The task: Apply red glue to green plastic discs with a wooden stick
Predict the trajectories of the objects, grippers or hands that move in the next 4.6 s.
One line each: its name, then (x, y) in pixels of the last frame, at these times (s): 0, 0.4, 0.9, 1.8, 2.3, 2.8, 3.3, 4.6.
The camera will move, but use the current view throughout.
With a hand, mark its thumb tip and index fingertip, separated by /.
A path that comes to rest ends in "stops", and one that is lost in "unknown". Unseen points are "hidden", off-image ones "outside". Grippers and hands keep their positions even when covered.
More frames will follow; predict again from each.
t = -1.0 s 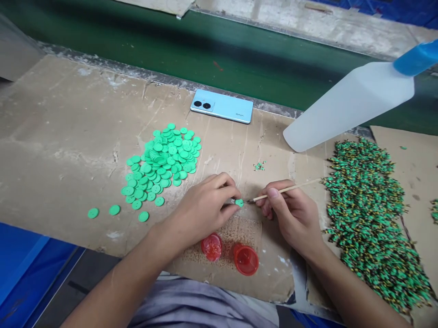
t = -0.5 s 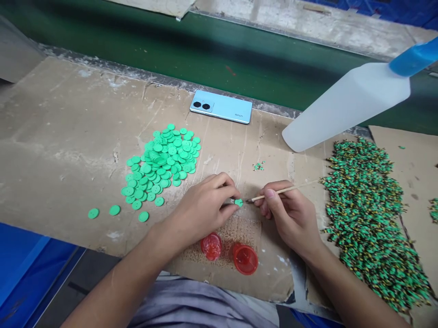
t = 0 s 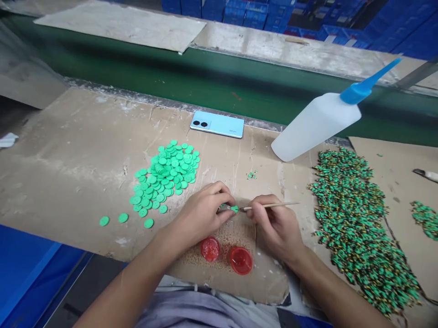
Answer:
thin wooden stick tool: (270, 206) (300, 198) (311, 196) (293, 188) (292, 190) (290, 190) (291, 190) (262, 208)
small green and black figurine: (227, 208) (222, 205) (235, 204) hidden hidden hidden hidden hidden
left hand: (233, 211)/(234, 209) (227, 211)/(228, 203) (238, 208)/(237, 198) (238, 201)/(242, 199) (238, 205)/(243, 205) (239, 206)/(244, 207) (237, 206)/(241, 207) (234, 205)/(242, 207)
right hand: (255, 206)/(251, 211) (286, 195)/(275, 197) (301, 199)/(303, 169) (281, 194)/(279, 194) (281, 196)/(278, 196) (279, 197)/(278, 197) (279, 198)/(277, 198) (253, 209)/(246, 217)

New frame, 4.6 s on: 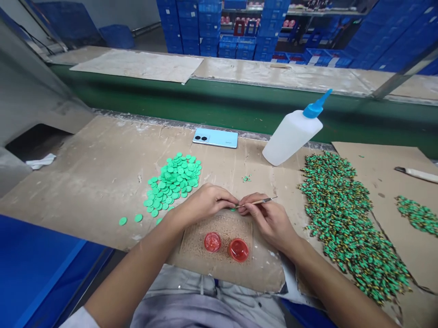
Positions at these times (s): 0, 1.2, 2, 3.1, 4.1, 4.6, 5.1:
thin wooden stick tool: (255, 203) (259, 203) (252, 209) (247, 204) (264, 198) (262, 199) (255, 202)
right hand: (248, 205)/(242, 212) (248, 205)/(244, 208) (243, 210)/(238, 214) (240, 205)/(239, 210) (256, 198)/(255, 201) (253, 200)/(252, 204) (245, 205)/(242, 209)

